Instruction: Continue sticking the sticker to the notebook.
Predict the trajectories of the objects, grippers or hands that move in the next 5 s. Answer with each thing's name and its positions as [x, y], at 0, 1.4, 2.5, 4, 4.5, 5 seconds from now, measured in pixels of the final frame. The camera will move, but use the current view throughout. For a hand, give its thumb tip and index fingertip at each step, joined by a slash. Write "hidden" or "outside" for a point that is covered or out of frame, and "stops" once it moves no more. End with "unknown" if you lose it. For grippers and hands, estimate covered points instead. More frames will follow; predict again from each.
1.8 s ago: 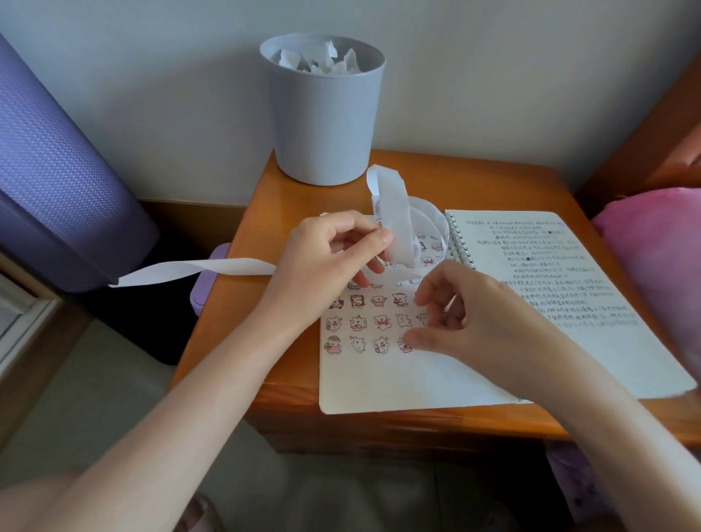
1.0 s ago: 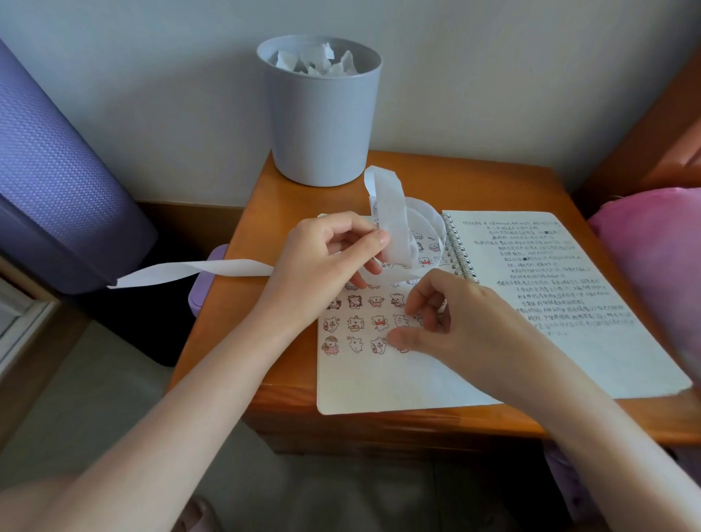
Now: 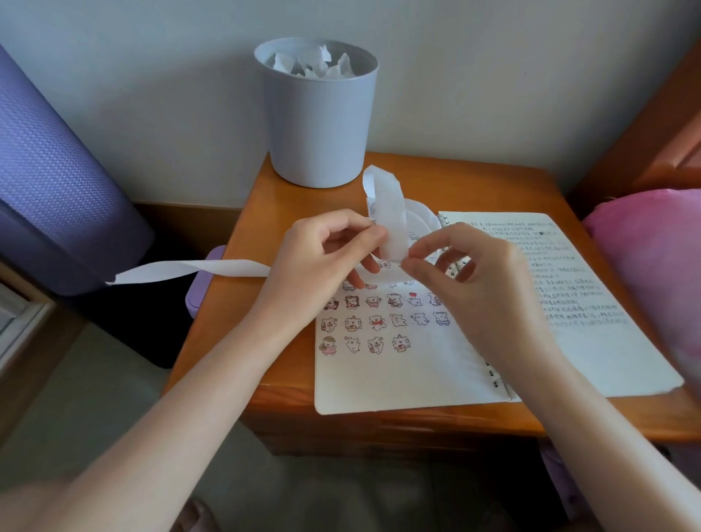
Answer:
dark purple cartoon sticker: hidden [394, 259] [425, 338] [423, 345] stops
left hand: [382, 229]/[389, 239] [393, 240]/[400, 246] [382, 235]/[391, 251] stops
right hand: [402, 259]/[406, 256] [403, 255]/[405, 250] [415, 328]/[420, 329] [409, 336]/[431, 311] [410, 341]/[428, 322] [411, 323]/[432, 314]

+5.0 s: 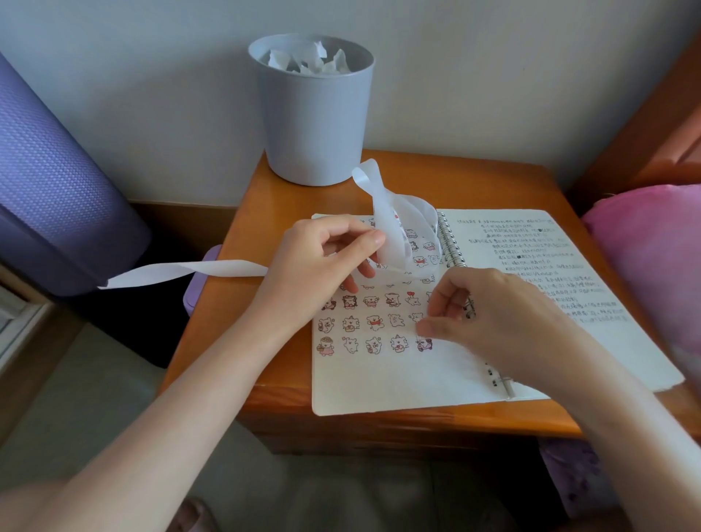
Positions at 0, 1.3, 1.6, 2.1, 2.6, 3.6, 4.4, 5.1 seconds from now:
long white sticker backing strip: [391, 237] [408, 220] [397, 222] [395, 227] [395, 228] [394, 238] stops
square cartoon sticker: hidden [408, 235] [397, 244] [398, 246] [396, 254] [414, 254] [449, 337] [448, 339]
left hand: [377, 232]/[385, 251] [392, 232]/[401, 237] [395, 237]/[398, 236] [396, 240]/[399, 235] [394, 233]/[401, 241] [384, 234]/[386, 251] stops
right hand: [408, 322]/[430, 313] [418, 226]/[418, 228] [404, 236]/[413, 223] [403, 242]/[399, 236] [398, 248]/[402, 245] [416, 252]/[421, 255] [435, 323]/[443, 326] [435, 326]/[446, 329]

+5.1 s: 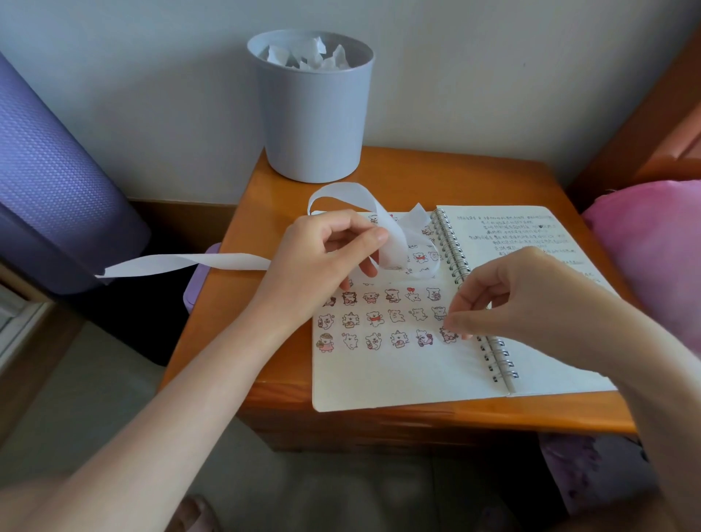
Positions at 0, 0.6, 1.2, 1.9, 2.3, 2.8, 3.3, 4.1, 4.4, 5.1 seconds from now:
long white sticker backing strip: [394, 236] [394, 236] [395, 236] [394, 235] [394, 234] [394, 235] [394, 235] [389, 230] [397, 220] [393, 223]
pink cartoon animal sticker: hidden hidden hidden hidden hidden hidden hidden [387, 260] [396, 241] [393, 242]
left hand: [383, 230]/[390, 244] [382, 230]/[389, 246] [382, 229]/[389, 247] [382, 230]/[389, 246] [382, 231]/[388, 247] [381, 229]/[387, 246] [382, 231]/[389, 247] [377, 217]/[385, 237] [385, 228]/[392, 241] [386, 230]/[394, 231]
right hand: [436, 322]/[447, 325] [434, 324]/[446, 326] [433, 335]/[450, 313] [427, 319]/[450, 311] [426, 325]/[453, 312] [423, 327]/[450, 314] [430, 333]/[450, 314] [396, 252]/[399, 251] [405, 231]/[411, 218] [397, 238]/[401, 226]

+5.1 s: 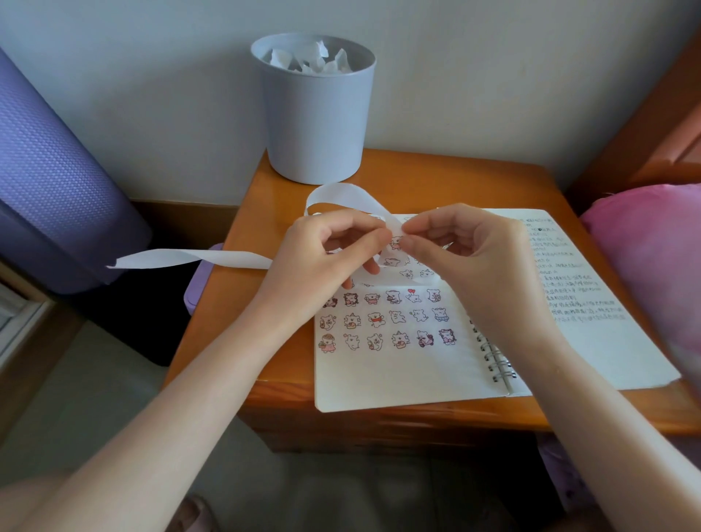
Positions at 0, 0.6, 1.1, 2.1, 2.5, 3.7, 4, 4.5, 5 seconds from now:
pink cartoon animal sticker: [394, 243] [391, 253] [341, 334] [327, 369] stops
left hand: [387, 231]/[395, 233] [382, 229]/[389, 244] [372, 228]/[380, 245] [373, 227]/[381, 242] [373, 228]/[381, 242] [372, 225]/[382, 238] [370, 219]/[381, 234] [385, 231]/[389, 242] [384, 228]/[390, 237]
right hand: [398, 239]/[402, 227] [395, 251]/[398, 248] [340, 329]/[346, 334] [325, 354]/[328, 364] [325, 358]/[329, 362] [405, 245]/[414, 237] [392, 252]/[404, 247] [400, 239]/[402, 232] [396, 245]/[397, 240]

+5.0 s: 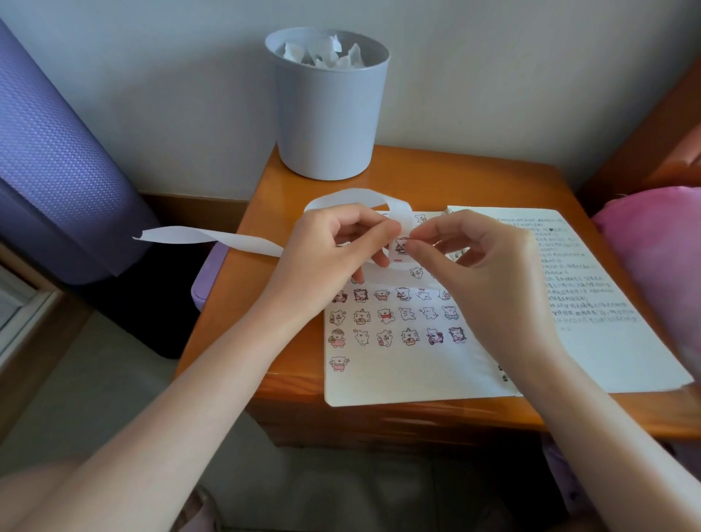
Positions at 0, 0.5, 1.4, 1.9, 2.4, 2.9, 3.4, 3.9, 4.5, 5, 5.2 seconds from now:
cartoon cat sticker: [402, 247] [403, 248] [371, 343] [365, 361] stops
left hand: [397, 224]/[401, 234] [398, 226]/[403, 234] [391, 223]/[394, 238] [392, 225]/[395, 239] [392, 224]/[395, 238] [392, 224]/[395, 238] [393, 224]/[397, 238] [392, 225]/[395, 239] [391, 221]/[394, 238] [387, 219]/[393, 230] [386, 210]/[395, 233]
right hand: [408, 241]/[409, 236] [407, 242]/[409, 237] [366, 332]/[371, 336] [359, 348]/[361, 354] [358, 345]/[359, 353] [359, 347]/[361, 352] [345, 342]/[369, 328] [355, 360]/[369, 330] [362, 314]/[375, 314] [402, 256]/[415, 244] [403, 252]/[417, 240]

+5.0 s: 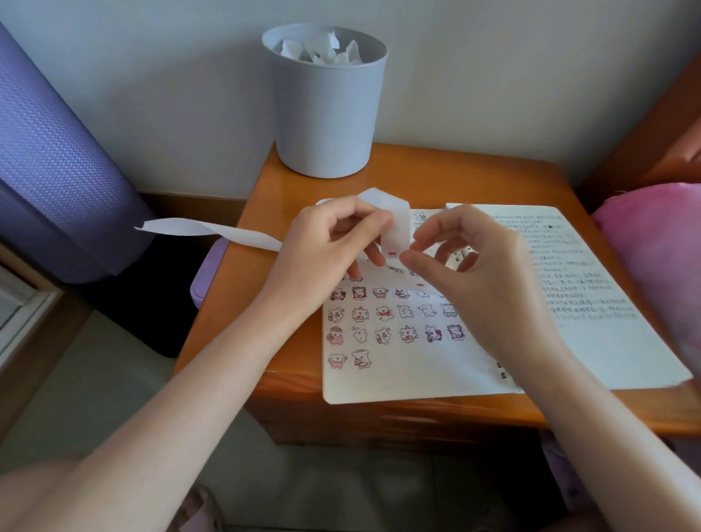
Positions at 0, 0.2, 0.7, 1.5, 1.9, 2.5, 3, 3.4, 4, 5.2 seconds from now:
cartoon sticker with red heart: [393, 256] [396, 252] [401, 243] [399, 250] [385, 309] [386, 354] [385, 355] [385, 358] hidden [385, 358]
right hand: [401, 253]/[413, 241] [401, 250]/[415, 237] [410, 239]/[411, 235] [406, 244]/[412, 242] [386, 303]/[389, 304] [380, 338]/[384, 346] [380, 343]/[387, 349] [378, 343]/[388, 348] [359, 353]/[392, 317] [396, 295]/[409, 295]

